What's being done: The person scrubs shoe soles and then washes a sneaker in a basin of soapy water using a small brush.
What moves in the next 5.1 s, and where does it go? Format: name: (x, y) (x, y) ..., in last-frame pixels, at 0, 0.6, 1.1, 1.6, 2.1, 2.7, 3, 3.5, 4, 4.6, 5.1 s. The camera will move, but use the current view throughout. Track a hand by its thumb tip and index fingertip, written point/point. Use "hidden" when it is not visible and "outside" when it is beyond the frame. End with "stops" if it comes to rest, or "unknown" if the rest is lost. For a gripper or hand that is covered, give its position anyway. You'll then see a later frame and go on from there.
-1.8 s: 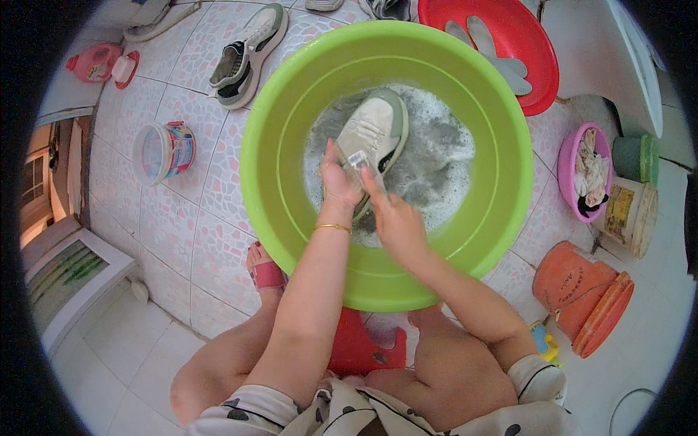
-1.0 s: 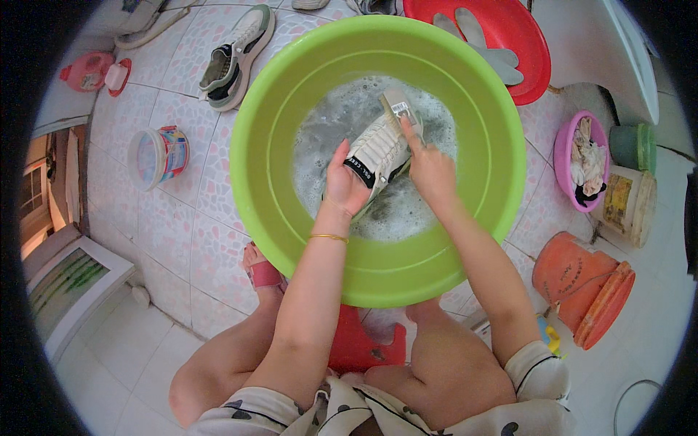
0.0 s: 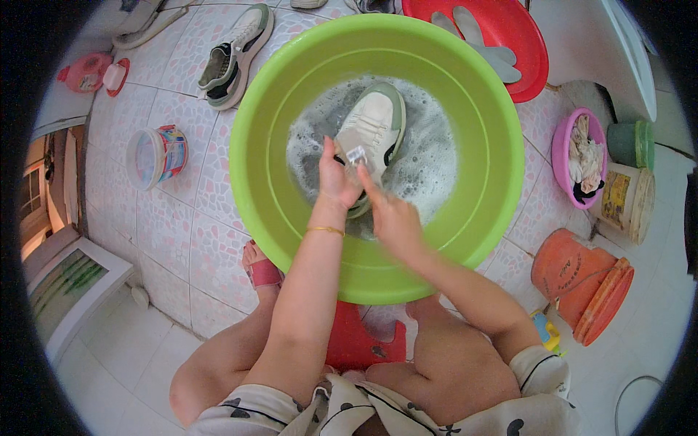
white, green and black sneaker: (371, 131) (365, 140) (332, 142) (325, 139) (334, 133) (341, 126) (345, 125) (341, 126) (350, 148) (359, 159) (386, 156)
small scrubbing brush: (359, 159) (416, 116) (410, 111) (401, 119) (370, 116) (378, 116) (390, 99) (381, 108) (414, 113) (389, 131) (402, 97)
left hand: (328, 134)/(361, 125) (325, 157)/(350, 138) (349, 149)/(357, 145) (325, 139)/(330, 131) (340, 133)/(357, 126) (342, 121)/(362, 116) (349, 117)/(370, 114) (343, 122)/(361, 117) (350, 144)/(340, 149) (359, 136)/(342, 124) (390, 120)/(383, 122)
right hand: (376, 206)/(365, 168) (425, 151)/(432, 115) (434, 137)/(435, 105) (402, 142)/(414, 120) (376, 150)/(376, 119) (382, 150)/(388, 118) (389, 130)/(396, 101) (388, 138)/(391, 108) (426, 138)/(436, 111) (399, 178)/(402, 144) (405, 130)/(403, 100)

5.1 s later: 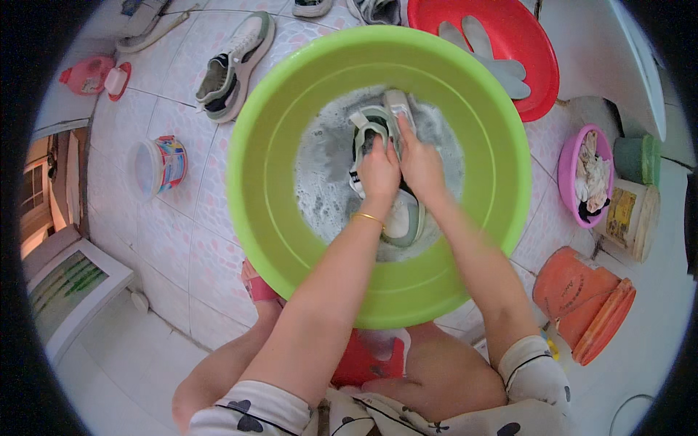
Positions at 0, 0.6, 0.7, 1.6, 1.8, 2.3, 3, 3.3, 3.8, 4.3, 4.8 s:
white, green and black sneaker: (382, 174) (359, 184) (359, 184) (364, 181) (362, 182) (364, 181) (362, 182) (364, 181) (362, 182) (360, 183) (345, 186)
small scrubbing brush: (399, 113) (361, 125) (366, 142) (374, 129) (386, 169) (386, 162) (379, 133) (382, 151) (380, 161) (386, 175) (390, 169)
left hand: (387, 137)/(380, 139) (350, 145)/(350, 149) (350, 145)/(349, 149) (354, 146)/(353, 153) (348, 146)/(349, 153) (350, 146)/(350, 146) (346, 147)/(347, 154) (348, 146)/(348, 150) (348, 145)/(347, 148) (347, 146)/(345, 147) (322, 161)/(316, 162)
right hand: (402, 148)/(400, 116) (380, 169)/(366, 134) (383, 183)/(370, 148) (390, 172)/(385, 137) (395, 205)/(389, 168) (394, 199)/(390, 168) (387, 178)/(388, 141) (391, 192)/(390, 157) (390, 201)/(390, 166) (400, 209)/(401, 175) (391, 186)/(393, 151)

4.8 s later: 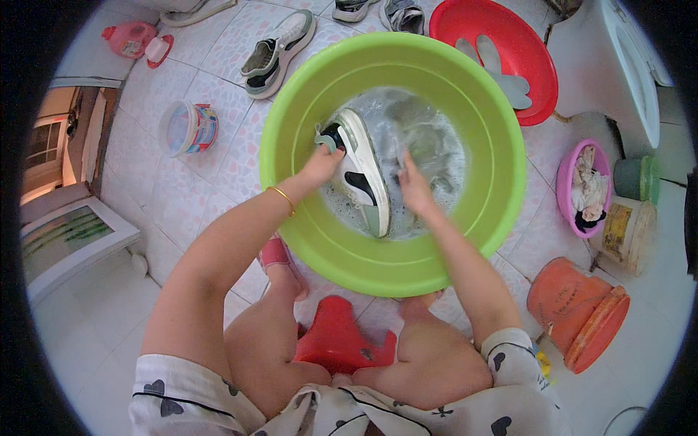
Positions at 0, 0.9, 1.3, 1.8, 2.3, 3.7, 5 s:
white, green and black sneaker: (359, 171) (386, 170) (372, 171) (375, 170) (356, 174) (384, 178) (380, 181)
small scrubbing brush: (401, 160) (402, 125) (397, 166) (399, 149) (410, 131) (382, 112) (402, 171)
left hand: (341, 145)/(335, 147) (385, 125)/(383, 129) (371, 126)/(366, 123) (365, 127)/(365, 122) (344, 136)/(337, 134) (365, 129)/(372, 149) (364, 131)/(370, 145)
right hand: (401, 176)/(406, 144) (406, 164)/(407, 131) (407, 204)/(405, 169) (400, 195)/(399, 159) (414, 153)/(429, 128) (387, 119)/(399, 125) (401, 174)/(412, 181)

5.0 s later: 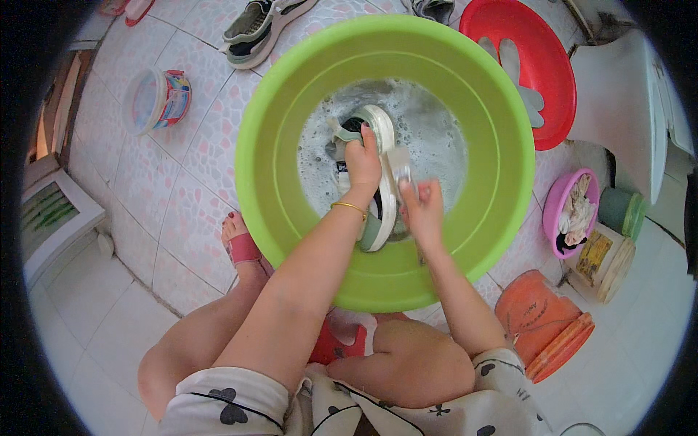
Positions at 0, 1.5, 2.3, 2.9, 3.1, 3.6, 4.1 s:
white, green and black sneaker: (377, 180) (377, 179) (379, 177) (371, 178) (368, 178) (361, 178) (379, 175)
small scrubbing brush: (402, 173) (407, 179) (400, 106) (402, 151) (413, 171) (423, 145) (407, 110)
left hand: (369, 124)/(371, 137) (365, 121)/(369, 138) (370, 122)/(371, 144) (359, 120)/(365, 140) (357, 123)/(361, 149) (342, 120)/(357, 126) (381, 128)/(385, 132)
right hand: (401, 177)/(412, 186) (406, 176)/(414, 186) (400, 119)/(415, 128) (400, 159)/(412, 166) (406, 183)/(419, 187) (413, 145)/(434, 135) (407, 134)/(427, 99)

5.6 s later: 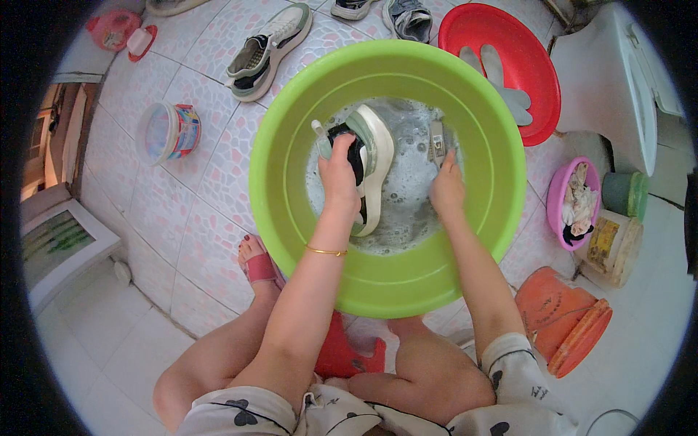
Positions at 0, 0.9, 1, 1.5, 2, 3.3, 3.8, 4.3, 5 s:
white, green and black sneaker: (364, 169) (375, 187) (371, 171) (362, 153) (360, 172) (374, 168) (374, 174) (366, 166) (361, 166)
small scrubbing brush: (437, 144) (396, 102) (409, 120) (414, 141) (405, 140) (446, 148) (406, 147) (404, 146) (377, 117)
left hand: (344, 130)/(349, 130) (387, 157)/(383, 150) (371, 145)/(369, 140) (365, 128)/(365, 124) (365, 136)/(362, 132) (370, 160)/(380, 154) (365, 172)/(376, 163) (353, 159)/(363, 150) (353, 153)/(361, 152)
right hand: (438, 175)/(451, 149) (413, 127)/(419, 95) (420, 155)/(424, 124) (421, 174)/(435, 138) (416, 176)/(430, 142) (444, 168)/(436, 169) (427, 174)/(434, 168) (418, 173)/(419, 155) (390, 164)/(387, 133)

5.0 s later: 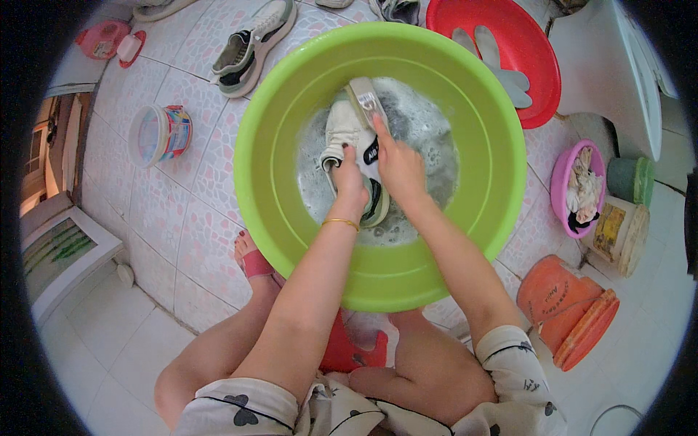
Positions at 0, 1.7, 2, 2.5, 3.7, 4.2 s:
white, green and black sneaker: (356, 156) (363, 178) (370, 178) stops
small scrubbing brush: (368, 105) (394, 151) (370, 99) (373, 102) (372, 109) (383, 103)
left hand: (346, 143)/(355, 141) (363, 152)/(364, 160) (369, 151)/(363, 157) (379, 152)/(363, 157) (375, 151)/(362, 158) (377, 154)/(356, 161)
right hand: (384, 152)/(379, 120) (411, 190)/(404, 160) (399, 135)/(386, 110) (402, 135)/(391, 110) (394, 149)/(385, 120) (404, 143)/(397, 115)

